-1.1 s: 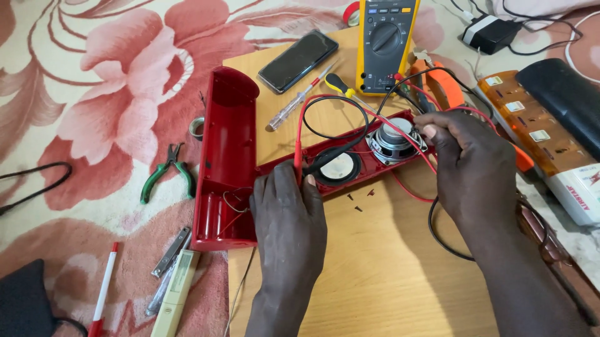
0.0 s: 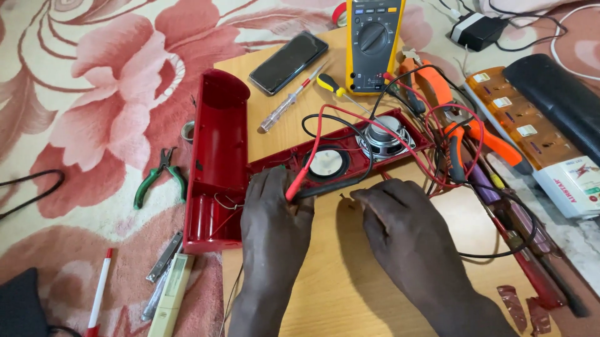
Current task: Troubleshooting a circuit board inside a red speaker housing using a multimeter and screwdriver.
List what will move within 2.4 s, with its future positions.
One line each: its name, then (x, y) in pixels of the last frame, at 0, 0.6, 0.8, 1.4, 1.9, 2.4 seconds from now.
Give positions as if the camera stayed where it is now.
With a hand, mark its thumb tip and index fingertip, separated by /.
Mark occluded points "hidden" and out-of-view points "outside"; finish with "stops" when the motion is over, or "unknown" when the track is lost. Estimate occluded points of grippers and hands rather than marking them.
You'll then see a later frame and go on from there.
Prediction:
small dark screw: (342, 196) (354, 209) (357, 213) hidden hidden (370, 223)
left hand: (307, 192)/(293, 187) (297, 198)/(297, 184) stops
right hand: (367, 207)/(356, 192) (359, 215)/(354, 211) (364, 220)/(358, 211) (358, 211)/(352, 212) (373, 231)/(378, 235) (375, 233)/(375, 226)

